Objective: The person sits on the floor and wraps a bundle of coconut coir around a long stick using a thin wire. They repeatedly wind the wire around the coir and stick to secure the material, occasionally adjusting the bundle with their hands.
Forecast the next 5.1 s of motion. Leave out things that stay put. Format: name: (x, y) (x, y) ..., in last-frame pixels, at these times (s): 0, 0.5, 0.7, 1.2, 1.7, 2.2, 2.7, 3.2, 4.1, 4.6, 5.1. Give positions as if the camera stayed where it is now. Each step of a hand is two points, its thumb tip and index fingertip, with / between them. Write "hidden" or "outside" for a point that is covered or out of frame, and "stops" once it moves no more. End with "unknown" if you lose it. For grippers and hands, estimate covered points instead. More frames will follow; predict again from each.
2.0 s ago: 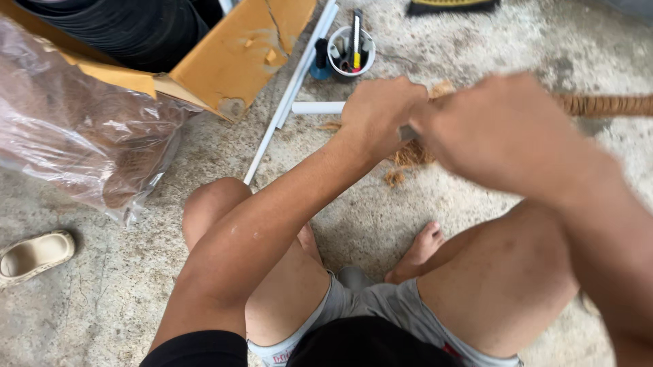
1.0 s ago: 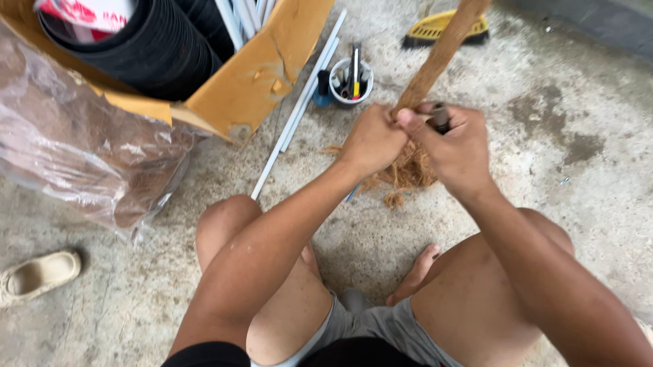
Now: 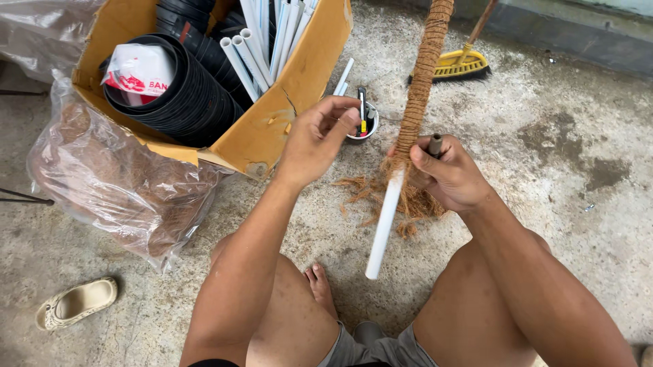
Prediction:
coir-wrapped white pipe: (413, 117) (425, 98) (418, 99) (383, 110) (350, 155) (363, 174) (437, 131) (440, 145) (415, 221) (437, 208) (424, 197)
small spool of thin wire: (435, 146) (439, 140) (434, 144) (418, 159) (431, 184) (432, 143) (423, 166) (475, 158) (461, 181) (462, 188) (457, 186)
left hand: (358, 114)/(361, 107) (411, 158)/(395, 166) (415, 175)/(398, 144) (384, 174)/(413, 140) (407, 212)/(399, 182) (409, 200)/(400, 182) (421, 138)/(418, 146) (422, 135)/(415, 176) (451, 230)/(431, 225) (444, 198)/(424, 201) (441, 179)/(436, 182)
right hand: (414, 152)/(397, 158) (417, 145)/(408, 154) (406, 146)/(406, 158) (399, 168)/(396, 171) (412, 199)/(423, 211) (405, 154)/(440, 171) (404, 149)/(408, 149) (467, 156)/(462, 158) (442, 195)/(457, 202) (448, 199)/(448, 188) (459, 193)/(464, 180)

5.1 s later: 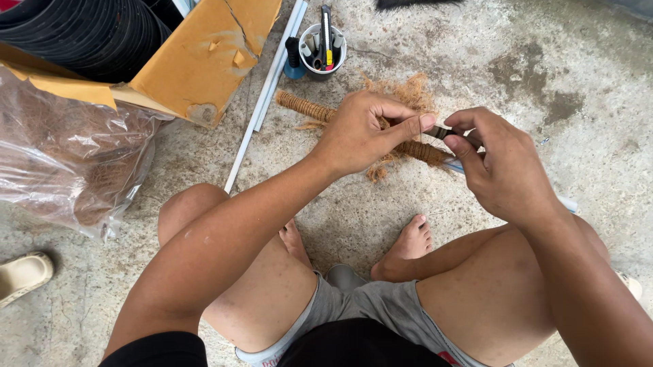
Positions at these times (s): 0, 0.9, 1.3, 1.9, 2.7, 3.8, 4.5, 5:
coir-wrapped white pipe: (410, 149) (430, 143) (426, 139) (421, 156) (360, 90) (325, 35) (337, 36) (364, 29)
small spool of thin wire: (445, 134) (463, 131) (457, 121) (435, 116) (340, 61) hidden hidden (309, 51)
left hand: (431, 126)/(422, 130) (451, 129)/(448, 106) (449, 115)/(442, 93) (459, 139)/(448, 117) (369, 69)/(368, 73) (345, 85)/(327, 76) (314, 72)/(316, 65) (321, 38)/(316, 45)
right hand: (447, 141)/(452, 126) (451, 133)/(467, 130) (459, 125)/(479, 137) (464, 132)/(474, 144) (390, 94)/(391, 83) (367, 86)/(381, 93) (376, 83)/(387, 88) (388, 74)/(396, 92)

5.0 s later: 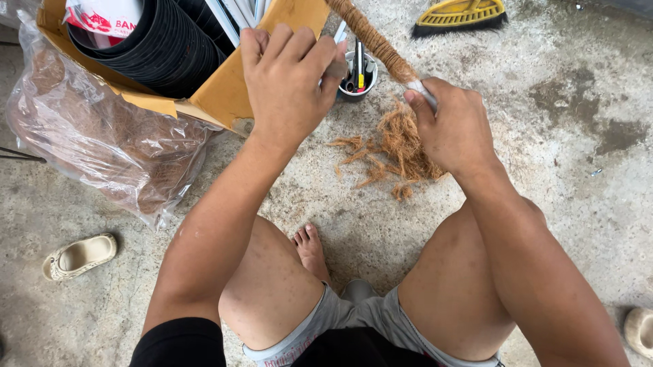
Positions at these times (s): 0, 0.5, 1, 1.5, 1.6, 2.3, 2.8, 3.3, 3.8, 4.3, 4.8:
coir-wrapped white pipe: (386, 53) (390, 50) (400, 32) (419, 82) (391, 68) (396, 120) (382, 148) (370, 159) (361, 167) (346, 173) (333, 172)
small spool of thin wire: (329, 73) (360, 133) (352, 121) (370, 102) (372, 104) (383, 170) (360, 184) (362, 205) (361, 207) (358, 187) hidden
left hand: (340, 62)/(335, 69) (375, 117)/(360, 133) (358, 118)/(358, 118) (375, 110)/(376, 103) (374, 112)/(374, 110) (382, 184)/(372, 178) (359, 191)/(346, 188) (354, 213)/(340, 208) (355, 213)/(343, 210) (358, 195)/(347, 192) (350, 182)/(342, 176)
right hand: (407, 95)/(416, 112) (406, 84)/(415, 107) (411, 68)/(425, 64) (384, 119)/(384, 119) (365, 141)/(368, 144) (375, 171)/(376, 179) (369, 183)/(367, 192) (362, 193)/(366, 207) (356, 203)/(361, 216) (336, 215)/(359, 202) (345, 203)/(351, 175)

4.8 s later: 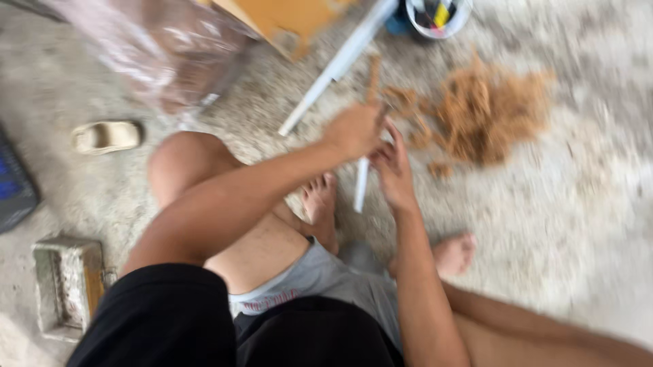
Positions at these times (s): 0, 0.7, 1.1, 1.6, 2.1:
coir-wrapped white pipe: (368, 117) (358, 126) (356, 136) (365, 120) (610, 75)
small spool of thin wire: hidden hidden (362, 150) (417, 130) (611, 108)
left hand: (384, 133)/(378, 124) (355, 106)/(331, 122) (373, 124)/(369, 140) (370, 141)/(374, 139) (371, 197)/(374, 141)
right hand: (372, 156)/(387, 126) (372, 118)/(371, 128) (346, 154)/(362, 168) (384, 127)/(403, 136) (525, 102)/(536, 109)

